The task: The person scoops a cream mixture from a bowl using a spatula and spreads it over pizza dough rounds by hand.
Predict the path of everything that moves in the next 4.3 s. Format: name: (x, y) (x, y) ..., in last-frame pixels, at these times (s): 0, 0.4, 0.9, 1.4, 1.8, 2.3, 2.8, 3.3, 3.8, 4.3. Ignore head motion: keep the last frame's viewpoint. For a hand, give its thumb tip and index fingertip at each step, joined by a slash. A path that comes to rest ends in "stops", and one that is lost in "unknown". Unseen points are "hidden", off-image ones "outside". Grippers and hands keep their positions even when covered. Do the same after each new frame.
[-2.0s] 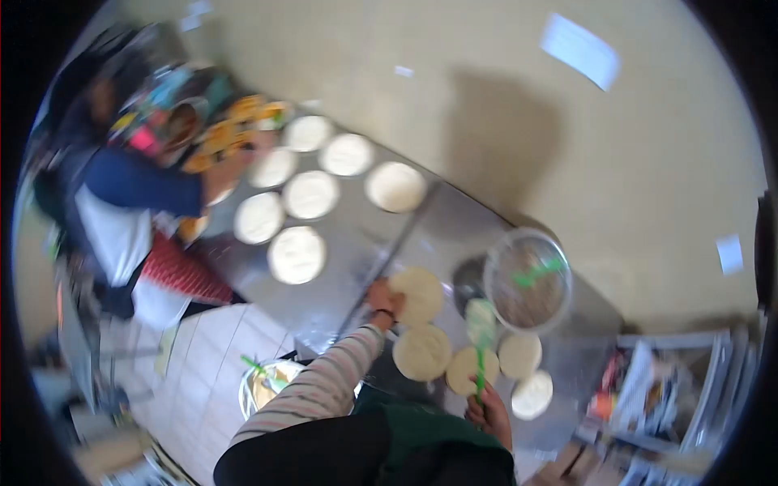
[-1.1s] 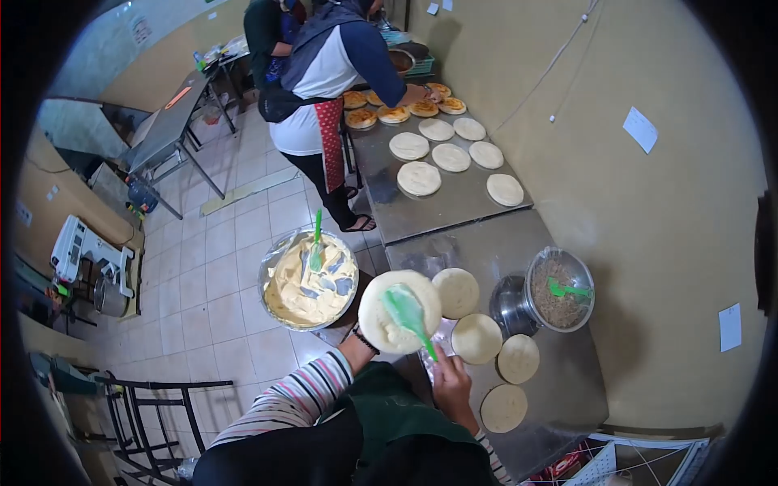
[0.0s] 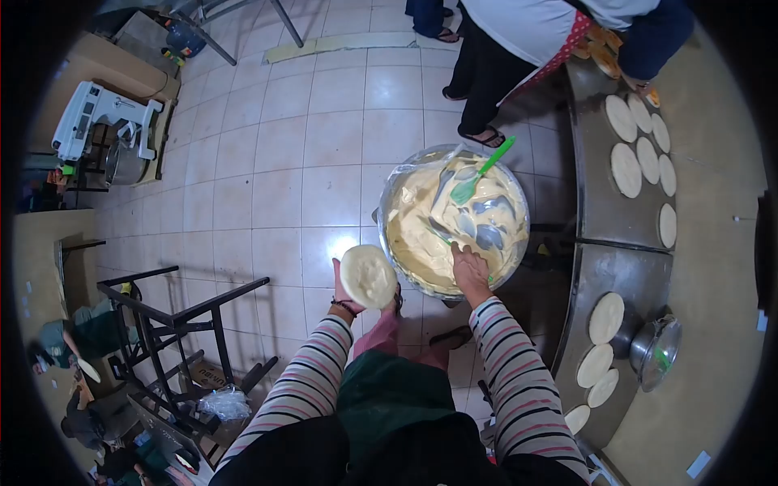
green spatula: (447, 238) (427, 265) (470, 266) (486, 323) (577, 380) (602, 375) (628, 376) (592, 357) (644, 385) (624, 422)
pizza dough round: (368, 277) (369, 271) (347, 273) (467, 267) (521, 297) (592, 322) (589, 326) (615, 334) (632, 358) (607, 339)
left hand: (330, 259)/(370, 254) (331, 255)/(370, 249) (311, 257)/(343, 246) (419, 227)/(474, 223) (490, 244)/(541, 249) (585, 271)/(622, 281) (590, 292)/(609, 298) (620, 307)/(632, 309) (649, 321)/(656, 332) (605, 267)/(642, 300)
right hand: (458, 260)/(456, 248) (441, 277)/(438, 271) (483, 293)/(478, 283) (518, 379)/(521, 356) (591, 423)/(603, 406) (585, 428)/(600, 401) (613, 397)/(616, 378) (592, 371)/(587, 357) (620, 425)/(634, 402) (610, 465)/(627, 457)

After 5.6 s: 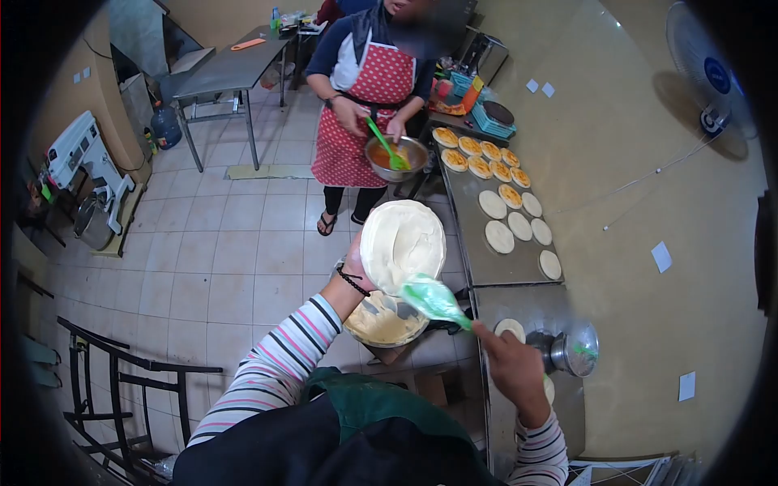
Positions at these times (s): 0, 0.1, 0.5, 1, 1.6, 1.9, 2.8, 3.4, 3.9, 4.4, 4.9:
green spatula: (452, 313) (485, 298) (452, 307) (472, 283) (434, 308) (505, 276) (442, 273) (449, 259) (407, 274) (287, 310) (357, 284)
pizza dough round: (402, 247) (401, 245) (416, 258) (426, 275) (420, 261) (418, 266) (418, 272) (385, 256) (325, 241) (217, 290) (257, 252)
left hand: (375, 217)/(410, 217) (372, 214)/(409, 213) (380, 228)/(419, 227) (393, 235)/(436, 241) (384, 225)/(431, 229) (384, 227)/(428, 229) (392, 235)/(432, 238) (348, 229)/(389, 225) (289, 217)/(327, 203) (183, 278)/(211, 250) (221, 250)/(249, 223)
right hand: (489, 349)/(480, 325) (510, 342)/(504, 318) (485, 349)/(478, 329) (496, 330)/(495, 306) (469, 352)/(463, 328) (518, 326)/(522, 305) (465, 325)/(466, 301) (474, 312)/(472, 286) (450, 303)/(433, 285) (342, 312)/(317, 306) (402, 301)/(384, 287)

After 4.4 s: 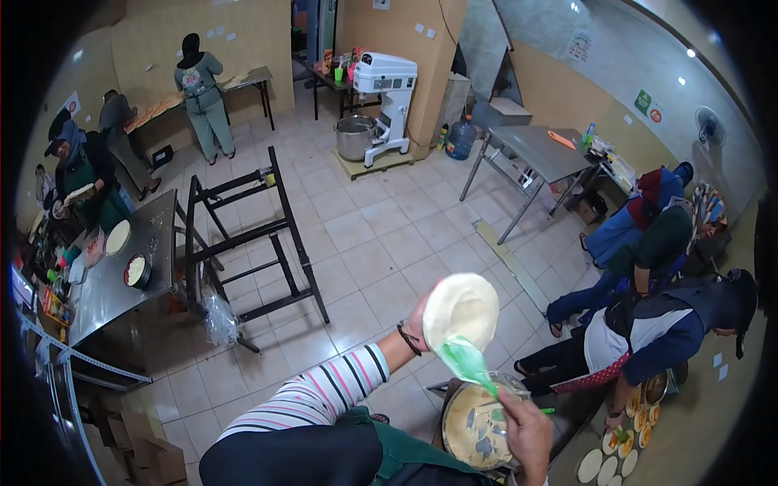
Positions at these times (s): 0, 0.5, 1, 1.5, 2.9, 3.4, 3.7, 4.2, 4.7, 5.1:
green spatula: (481, 377) (523, 406) (571, 470) outside outside outside outside outside outside (488, 434)
pizza dough round: (461, 316) (505, 325) (573, 421) outside outside outside stops
pizza dough round: outside outside outside outside outside outside outside outside (436, 474) (405, 409)
left hand: (444, 280)/(481, 290) (483, 295)/(516, 301) (573, 390)/(588, 404) (593, 463)/(599, 474) outside (568, 485)/outside outside outside (423, 454)/(428, 454) (384, 393)/(391, 393)
right hand: (507, 414)/(503, 395) (533, 443)/(533, 424) outside outside outside outside outside outside outside (482, 455)/(486, 448)

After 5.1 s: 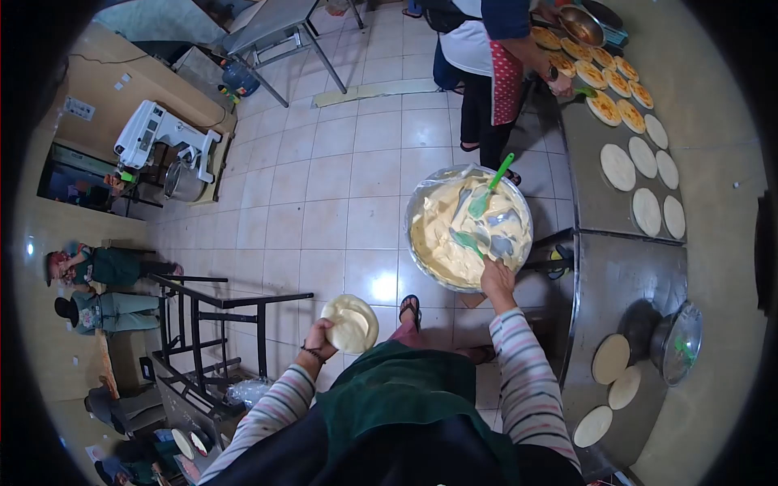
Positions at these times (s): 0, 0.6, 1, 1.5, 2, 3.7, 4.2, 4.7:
green spatula: (472, 245) (478, 254) (507, 266) (467, 240) (485, 230) (479, 253) (473, 245) (521, 259)
pizza dough round: (349, 323) (297, 282) (351, 235) (428, 222) (400, 189) hidden hidden (380, 203)
left hand: (331, 324)/(344, 313) (267, 287)/(290, 275) (329, 225)/(352, 218) (421, 191)/(457, 195) (393, 161)/(432, 160) unknown
right hand: (489, 269)/(487, 258) (487, 256)/(486, 261) (517, 297)/(510, 287) (485, 306)/(487, 277) (529, 313)/(519, 271) (491, 275)/(489, 262) (485, 244)/(483, 249) (532, 302)/(514, 288)

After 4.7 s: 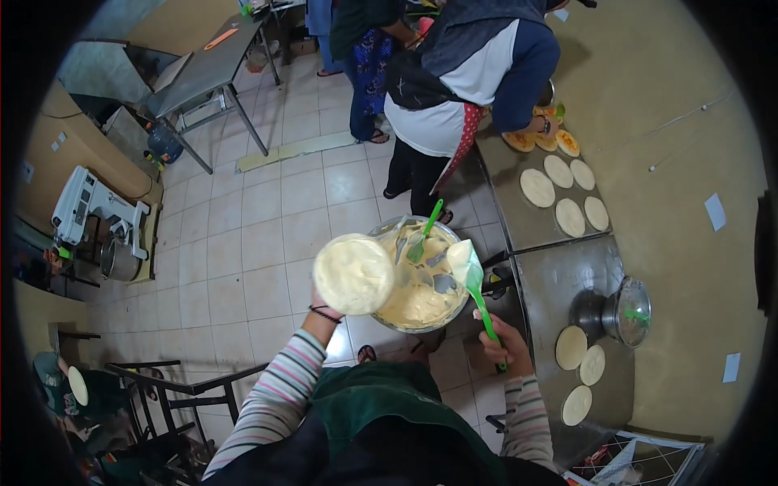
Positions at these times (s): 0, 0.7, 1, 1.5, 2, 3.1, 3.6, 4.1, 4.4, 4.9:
green spatula: (477, 294) (422, 279) (393, 289) (418, 249) (404, 269) (425, 322) (438, 276) (419, 251) (391, 248) (418, 292)
pizza dough round: (354, 275) (386, 251) (388, 252) (393, 260) (388, 246) (358, 244) (356, 244) (353, 256) (356, 258) (334, 242)
left hand: (332, 256)/(356, 248) (352, 231)/(382, 221) (355, 228)/(385, 220) (362, 227)/(393, 221) (358, 214)/(388, 206) (325, 217)/(363, 205) (318, 228)/(347, 206) (314, 235)/(350, 215) (309, 232)/(352, 212) (282, 224)/(331, 202)
right hand: (495, 325)/(476, 318) (452, 331)/(446, 307) (436, 335)/(424, 311) (467, 301)/(455, 278) (461, 309)/(447, 282) (491, 357)/(474, 329) (477, 339)/(462, 313) (459, 310)/(451, 285) (444, 313)/(432, 279) (464, 329)/(449, 298)

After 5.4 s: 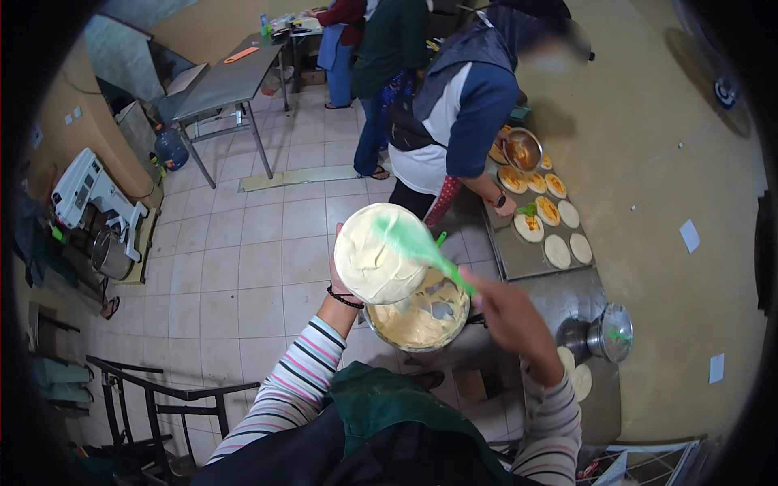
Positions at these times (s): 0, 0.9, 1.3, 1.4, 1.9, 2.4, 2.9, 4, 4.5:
green spatula: (433, 256) (420, 301) (436, 304) (470, 288) (449, 297) (530, 276) (614, 317) (592, 373) (560, 390)
pizza dough round: (383, 253) (381, 250) (381, 249) (375, 246) (392, 244) (456, 274) (558, 316) (514, 256) (514, 256)
right hand: (478, 300)/(462, 274) (464, 337)/(454, 312) (499, 330)/(479, 309) (517, 328)/(498, 306) (507, 342)/(494, 315) (541, 331)/(546, 306) (617, 358)/(625, 337) (594, 391)/(588, 387) (554, 408)/(559, 401)

